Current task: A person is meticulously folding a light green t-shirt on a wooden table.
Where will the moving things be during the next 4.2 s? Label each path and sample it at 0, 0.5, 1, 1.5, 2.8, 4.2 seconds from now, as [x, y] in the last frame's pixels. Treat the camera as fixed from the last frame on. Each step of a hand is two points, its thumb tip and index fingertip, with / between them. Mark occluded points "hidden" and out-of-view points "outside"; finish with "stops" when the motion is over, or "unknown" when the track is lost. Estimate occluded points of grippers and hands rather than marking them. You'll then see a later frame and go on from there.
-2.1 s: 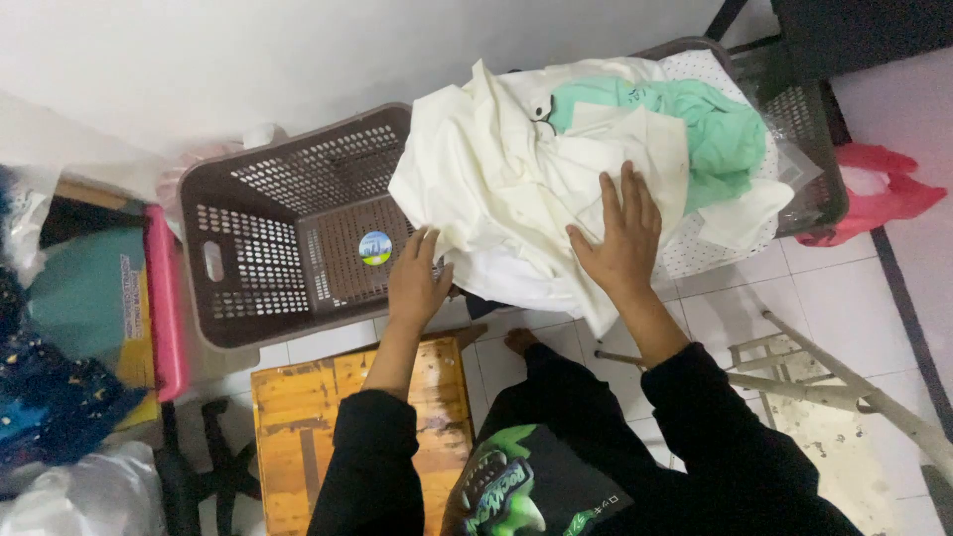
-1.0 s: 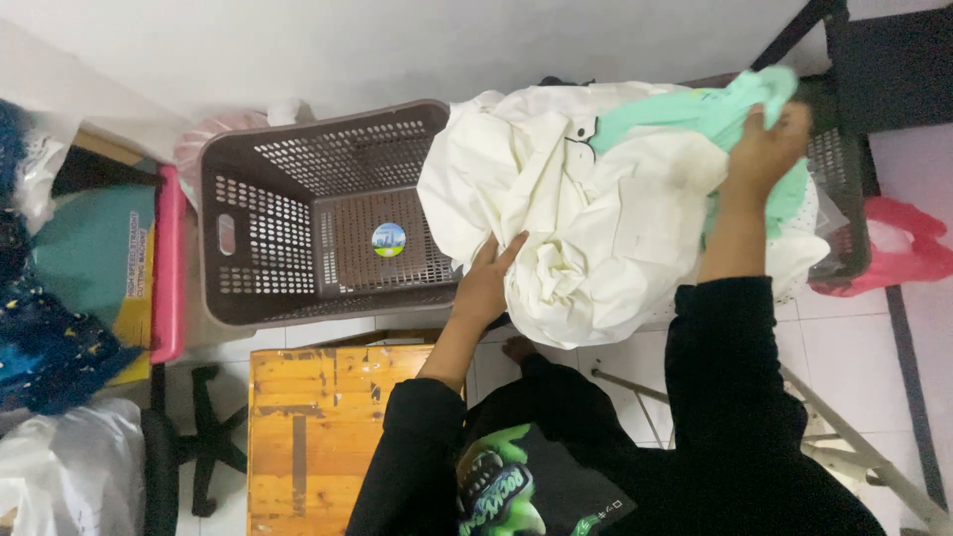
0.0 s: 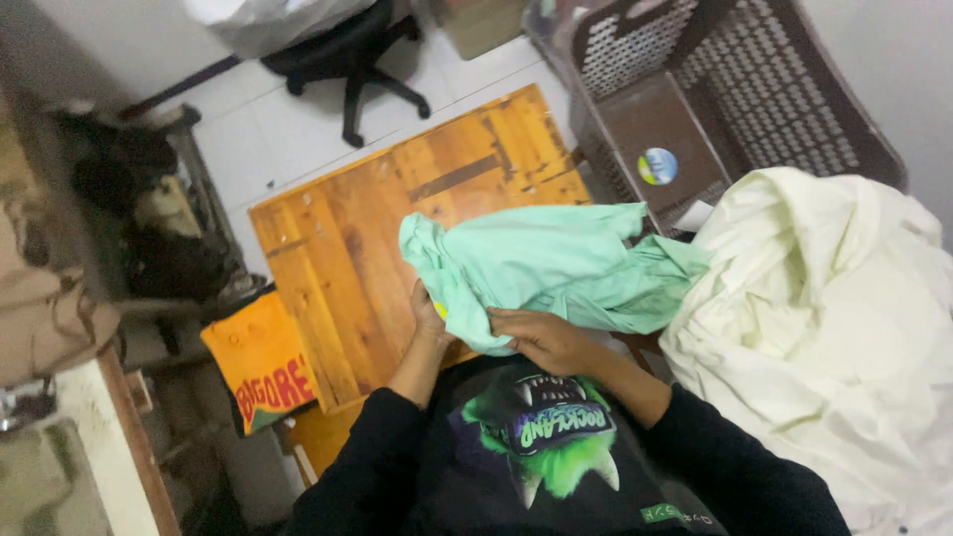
light green t-shirt: [543, 268] [438, 265] [444, 266] [441, 257] [402, 264] [398, 259]
left hand: [430, 264]/[450, 249] [389, 320]/[358, 331] [381, 337]/[357, 320] [461, 339]/[451, 290] [325, 380]/[340, 361] [345, 269]/[301, 253]
right hand: [508, 341]/[485, 329] [489, 331]/[481, 321] [626, 284]/[642, 252] [536, 315]/[521, 285] [592, 280]/[568, 259] [484, 202]/[484, 170]

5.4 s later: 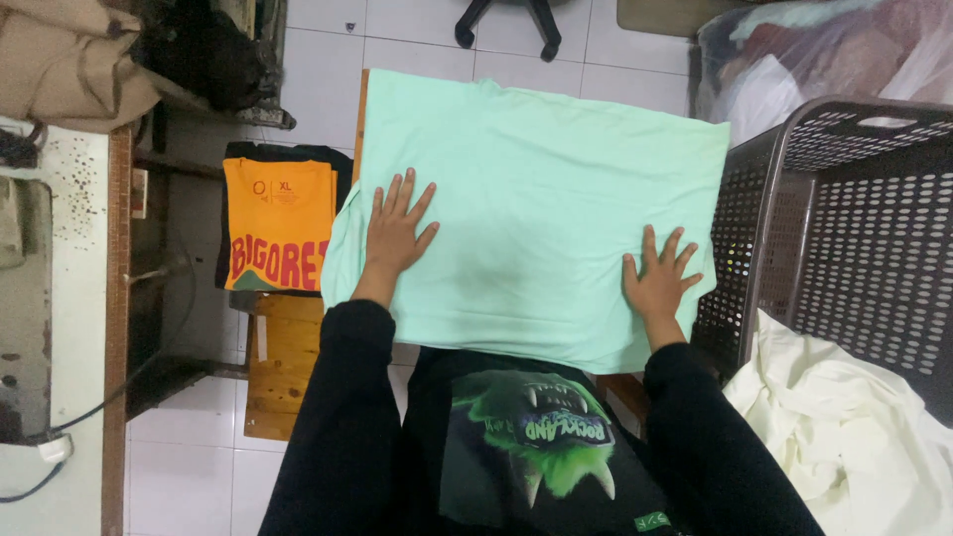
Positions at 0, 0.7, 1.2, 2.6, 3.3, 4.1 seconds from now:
light green t-shirt: [529, 223] [536, 192] [537, 207] [529, 227] stops
left hand: [437, 223]/[434, 185] [452, 102]/[441, 66] [419, 319]/[396, 284] [339, 279]/[336, 285] [324, 276]/[318, 290] [365, 339]/[355, 334]
right hand: [627, 257]/[648, 230] [647, 152]/[672, 122] [633, 331]/[659, 305] [709, 356]/[709, 354] [699, 352]/[701, 355] [704, 362]/[705, 369]

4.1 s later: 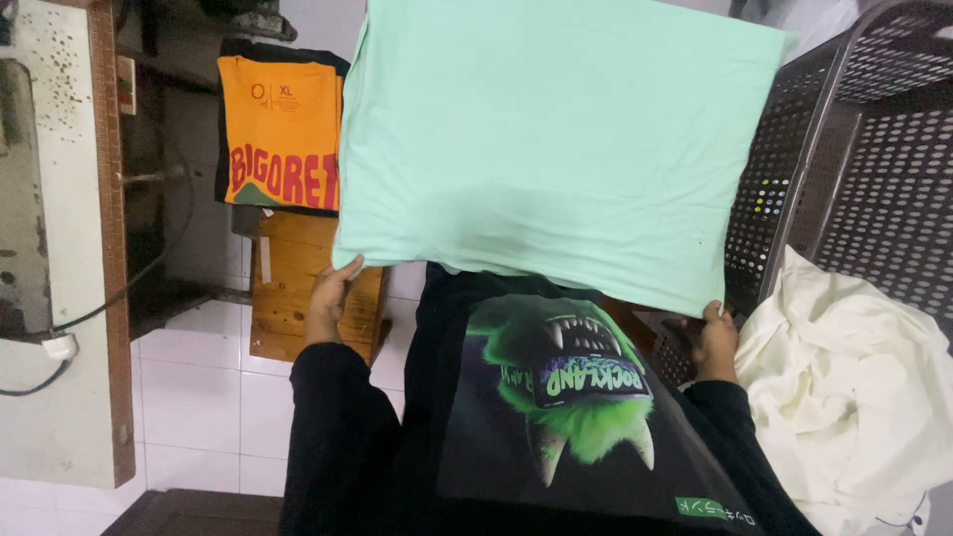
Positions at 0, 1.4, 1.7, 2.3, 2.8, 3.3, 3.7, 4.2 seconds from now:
light green t-shirt: [548, 141] [539, 161] [538, 161] [543, 151] [546, 129] [561, 108] stops
left hand: [368, 254]/[358, 251] [302, 264]/[308, 260] [307, 267]/[315, 262] [320, 293]/[325, 294] [285, 181]/[288, 179] [292, 101]/[293, 87] [298, 78]/[294, 71] [332, 170]/[321, 162]
right hand: [720, 298]/[719, 307] [723, 334]/[711, 318] [722, 342]/[708, 327] [713, 345]/[722, 314] [757, 298]/[750, 277] [786, 225]/[779, 206] [776, 204]/[771, 190] [722, 234]/[727, 240]

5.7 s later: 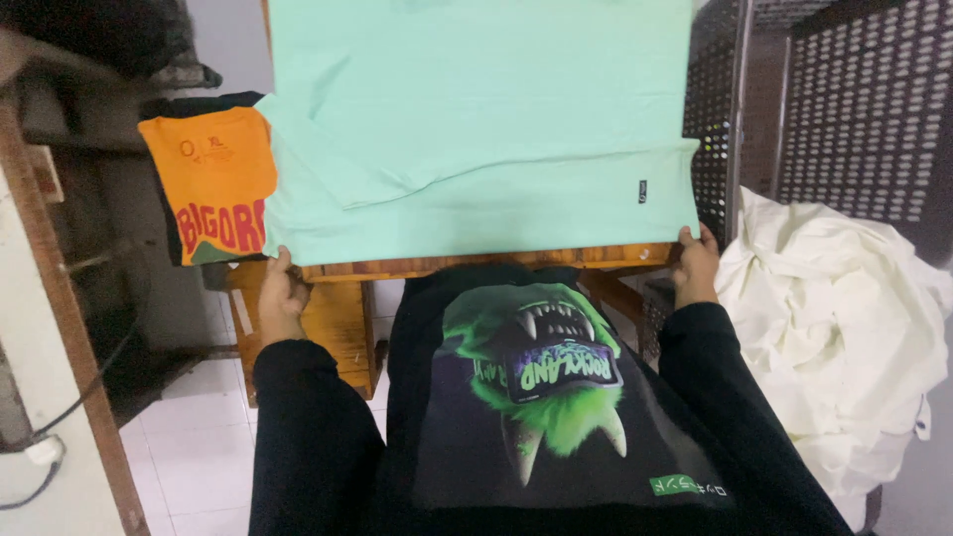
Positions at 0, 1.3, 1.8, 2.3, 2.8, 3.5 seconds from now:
light green t-shirt: [484, 127] [476, 125] [458, 123] [455, 114] [455, 106] [464, 112]
left hand: [280, 242]/[277, 238] [267, 260]/[258, 256] [270, 254]/[261, 253] [255, 237]/[234, 221] [323, 179]/[294, 140] [346, 188]/[326, 145]
right hand: [685, 227]/[700, 226] [411, 207]/[398, 181] [418, 134]/[421, 131] [405, 147]/[419, 152] [408, 127]/[420, 134] [539, 195]/[561, 169]

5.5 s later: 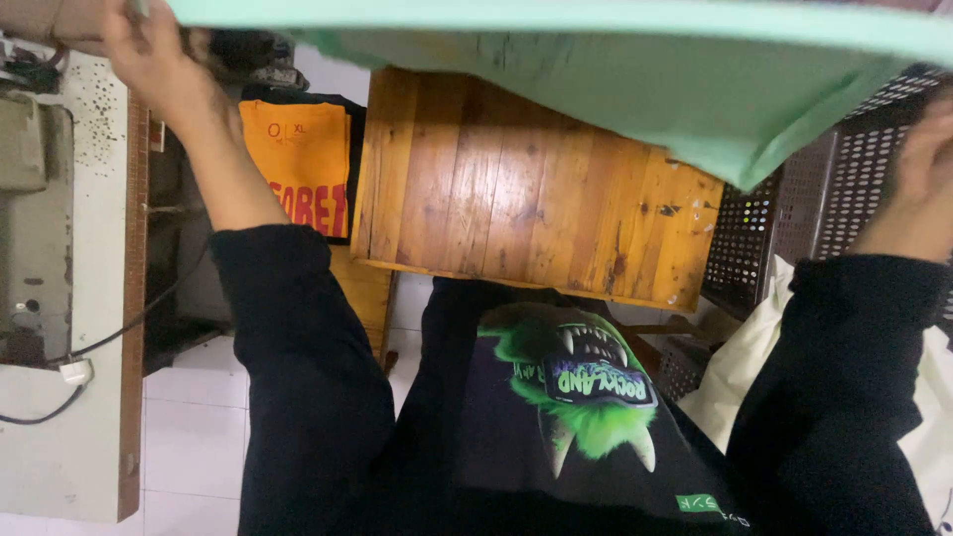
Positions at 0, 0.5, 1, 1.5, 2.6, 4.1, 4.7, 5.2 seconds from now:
light green t-shirt: [596, 67] [555, 94] [546, 142] [540, 131] [532, 121] [521, 96] stops
left hand: [177, 19]/outside [296, 135]/[284, 111] [334, 222]/[331, 210] [386, 214]/[389, 196] [376, 119]/[379, 109] [372, 73]/[358, 34] [391, 111]/[373, 71] [384, 109]/[384, 76]
right hand: [948, 106]/outside [762, 200]/[769, 191] [735, 265]/[721, 250] [544, 212]/[541, 197] [468, 116]/[477, 113] [399, 102]/[398, 99] [474, 6]/[469, 12] [405, 130]/[402, 126]

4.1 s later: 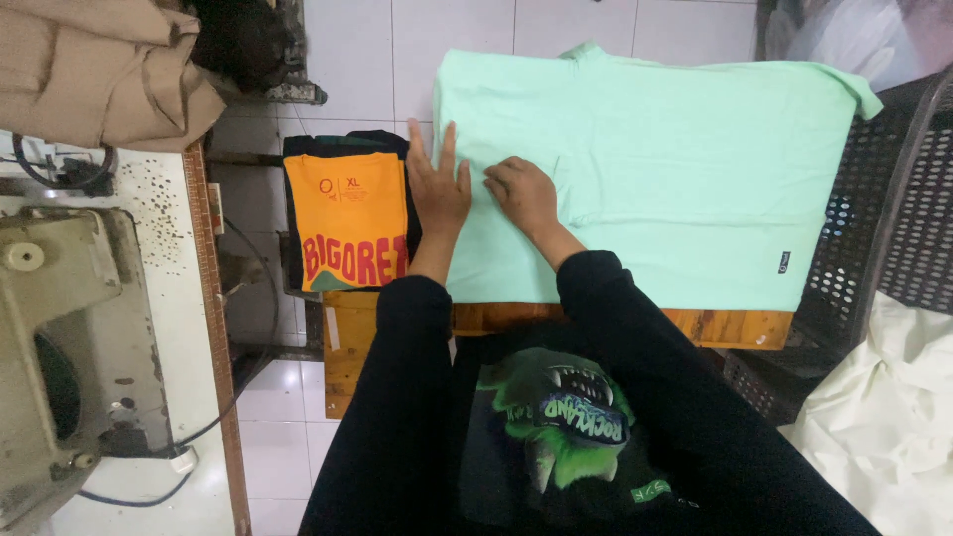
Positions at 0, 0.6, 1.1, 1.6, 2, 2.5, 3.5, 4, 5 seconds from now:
light green t-shirt: [637, 179] [631, 169] [629, 171] [635, 171] [633, 175] [632, 185] [650, 200] stops
left hand: [468, 161]/[454, 125] [484, 193]/[465, 156] [478, 192]/[477, 160] [479, 192]/[471, 157] [466, 146]/[464, 139] [440, 234]/[448, 228] [508, 260]/[502, 223] [502, 266]/[504, 236] [434, 266]/[410, 282]
right hand: [491, 181]/[489, 177] [583, 83]/[570, 82] [498, 210]/[494, 205] [567, 161]/[579, 146] [560, 171]/[561, 164] [556, 261]/[551, 258] [550, 260]/[555, 221] [641, 274]/[656, 242] [829, 303]/[836, 303]

